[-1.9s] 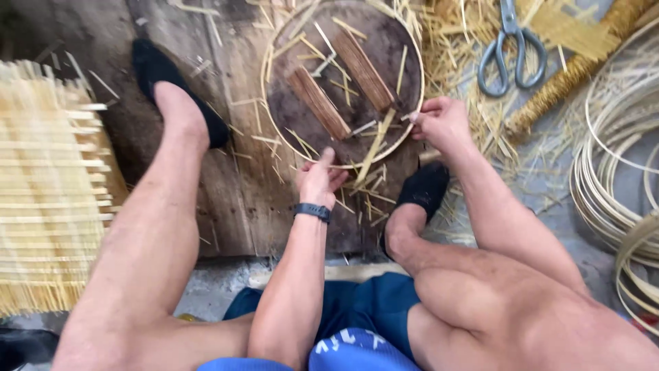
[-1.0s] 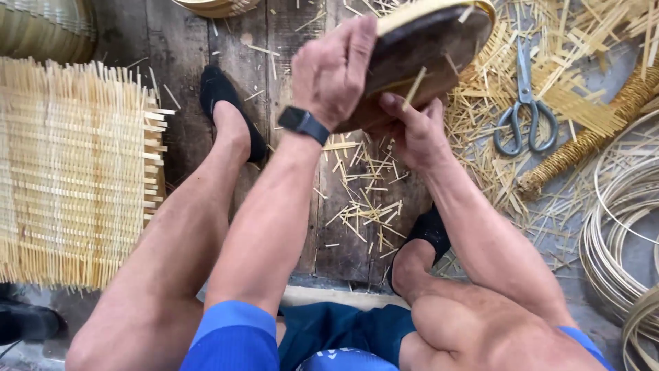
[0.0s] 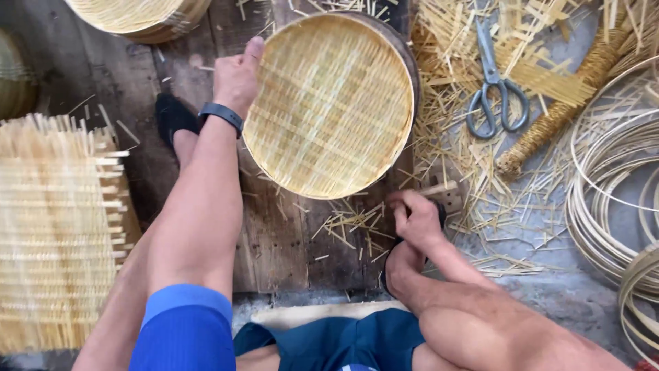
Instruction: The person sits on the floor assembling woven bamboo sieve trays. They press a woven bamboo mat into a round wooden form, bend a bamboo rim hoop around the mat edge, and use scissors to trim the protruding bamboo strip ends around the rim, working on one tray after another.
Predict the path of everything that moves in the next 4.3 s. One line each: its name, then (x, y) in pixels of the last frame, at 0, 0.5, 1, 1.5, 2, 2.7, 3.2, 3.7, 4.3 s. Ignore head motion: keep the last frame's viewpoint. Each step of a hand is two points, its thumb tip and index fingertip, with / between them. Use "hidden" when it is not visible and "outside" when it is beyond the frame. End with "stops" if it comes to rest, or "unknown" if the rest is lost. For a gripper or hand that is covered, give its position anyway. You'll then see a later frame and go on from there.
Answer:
round woven bamboo tray: (327, 105) (335, 91) outside outside (134, 22) stops
square woven bamboo mat: (43, 232) (43, 232) (43, 232) (43, 232) (20, 213) outside (350, 95) (350, 103) (360, 115)
left hand: (257, 36)/(247, 76) (375, 178)/(383, 147) (185, 50)/(197, 33) (175, 31)/(186, 13) (158, 193)/(75, 159) outside (351, 191)/(348, 148) (282, 126)/(279, 116) (284, 140)/(278, 128)
right hand: (397, 203)/(389, 195) (395, 202)/(395, 199) (401, 204)/(396, 202) (400, 204)/(395, 201) (399, 198)/(393, 195) (409, 190)/(403, 188) (434, 111)/(435, 107) (435, 106)/(434, 99) (453, 130)/(462, 123)

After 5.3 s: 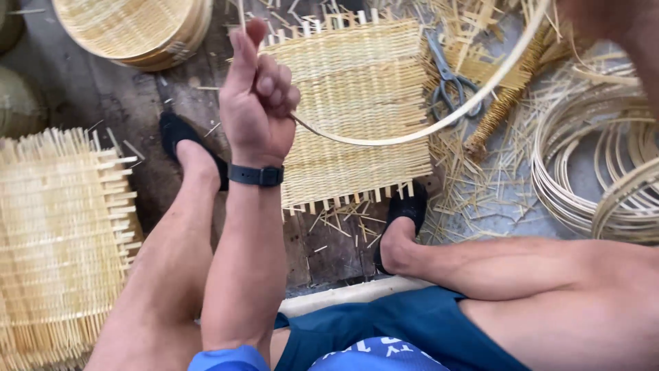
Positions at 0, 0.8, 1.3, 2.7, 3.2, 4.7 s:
bamboo rim hoop: (396, 141) (341, 188) (337, 191) (336, 186) (334, 180) (409, 100)
left hand: (249, 44)/(276, 29) (230, 94)/(248, 102) (263, 134)/(256, 126) (266, 127)/(260, 126) (266, 126)/(261, 122) (310, 66)/(303, 75)
right hand: (446, 217)/(435, 206) (419, 55)/(407, 55) (396, 107)/(397, 95) (397, 112)/(400, 107) (384, 107)/(397, 87) (320, 181)/(321, 140)

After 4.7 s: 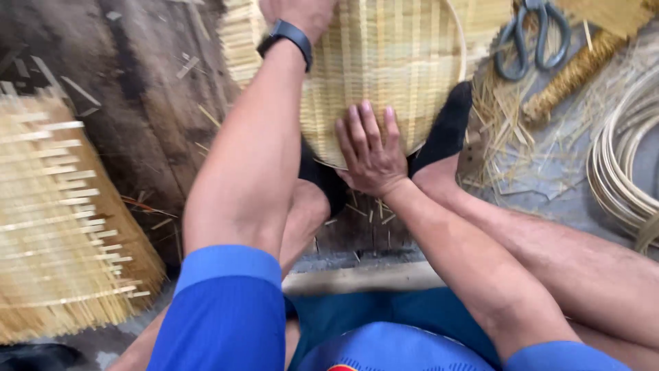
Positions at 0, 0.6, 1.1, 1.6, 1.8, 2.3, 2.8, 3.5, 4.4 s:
square woven bamboo mat: (371, 72) (355, 78) (364, 86) (359, 86) (349, 90) (361, 87) (363, 94) (365, 105) (351, 53)
bamboo rim hoop: (460, 46) (353, 174) (352, 184) (345, 178) (340, 179) (362, 169) (371, 176) (368, 190) (354, 155)
left hand: outside outside outside outside outside (283, 31)/(285, 38) (270, 53)/(262, 50) (262, 79)/(264, 81) (225, 56)/(252, 63)
right hand: (333, 162)/(337, 114) outside outside/(430, 13) outside/(427, 36) outside/(423, 9) (288, 10)/(340, 19) (283, 49)/(299, 45) (357, 58)/(358, 30) (479, 28)/(463, 54)

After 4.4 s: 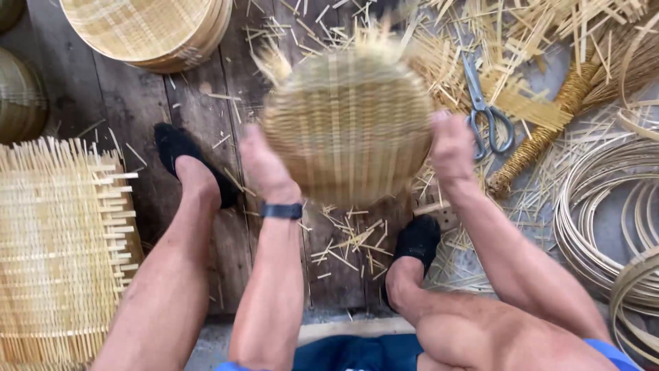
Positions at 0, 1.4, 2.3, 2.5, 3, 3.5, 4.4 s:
dark round wooden form: hidden (359, 136) (347, 147) (349, 147) (349, 146) (351, 145) (354, 150)
square woven bamboo mat: (347, 126) (381, 221) (367, 220) (375, 222) (382, 215) (382, 216) (358, 229)
bamboo rim hoop: (347, 204) hidden (411, 154) (412, 173) (413, 167) (414, 164) (410, 185)
large gray metal scissors: (481, 107) (481, 107) (464, 118) (401, 134) (432, 156) (425, 123) (421, 114)
left hand: (251, 125)/(270, 130) (350, 160)/(319, 125) (372, 179)/(366, 141) (374, 180)/(370, 142) (375, 173)/(370, 130) (375, 175)/(370, 131) (358, 184)/(381, 149)
right hand: (444, 112)/(436, 129) (379, 148)/(380, 109) (424, 141)/(434, 144) (395, 158)/(409, 164) (429, 174)/(451, 163) (438, 134)/(453, 137) (446, 116)/(452, 115)

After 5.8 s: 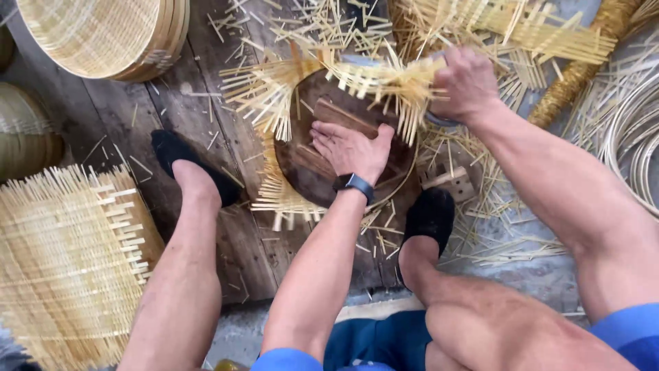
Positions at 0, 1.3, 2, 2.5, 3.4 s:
dark round wooden form: (345, 129) (340, 142) (344, 147) (339, 144) (336, 144)
square woven bamboo mat: (280, 191) (268, 164) (263, 135) (261, 116) (307, 69)
bamboo rim hoop: (404, 182) (394, 191) (383, 211) (385, 201) (381, 202)
large gray metal scissors: (422, 70) (403, 85) (419, 90) (418, 84) (412, 81)
left hand: (384, 128)/(313, 123) (393, 82)/(358, 57) (377, 157)/(341, 110) (367, 168)/(350, 117) (352, 178)/(370, 137)
right hand: (436, 77)/(448, 67) (416, 104)/(435, 60) (442, 97)/(465, 102) (444, 86)/(455, 79) (428, 83)/(448, 82)

